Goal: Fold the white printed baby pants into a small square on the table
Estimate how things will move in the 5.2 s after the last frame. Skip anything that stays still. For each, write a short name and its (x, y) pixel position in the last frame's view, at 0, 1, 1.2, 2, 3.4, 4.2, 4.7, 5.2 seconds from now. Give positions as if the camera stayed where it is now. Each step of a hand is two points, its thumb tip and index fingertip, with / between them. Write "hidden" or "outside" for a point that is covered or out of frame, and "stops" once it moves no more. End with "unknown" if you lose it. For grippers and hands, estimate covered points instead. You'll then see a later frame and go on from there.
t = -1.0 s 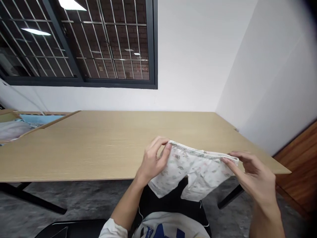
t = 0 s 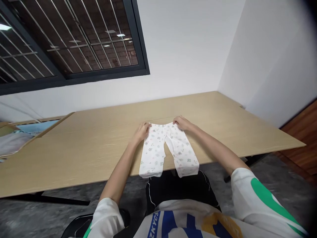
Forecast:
white printed baby pants: (167, 141) (163, 140) (163, 139) (156, 143) (154, 141) (153, 146) stops
left hand: (148, 129)/(152, 127) (205, 162)/(194, 161) (198, 160)/(193, 162) (154, 161)/(156, 168) (160, 181)/(153, 174) (161, 180)/(153, 169) (160, 181)/(154, 167) (151, 180)/(155, 170)
right hand: (179, 124)/(173, 125) (174, 119)/(175, 118) (175, 120)/(175, 118) (159, 116)/(160, 112) (141, 177)/(132, 169) (149, 138)/(146, 133) (151, 128)/(150, 126) (152, 140)/(149, 139)

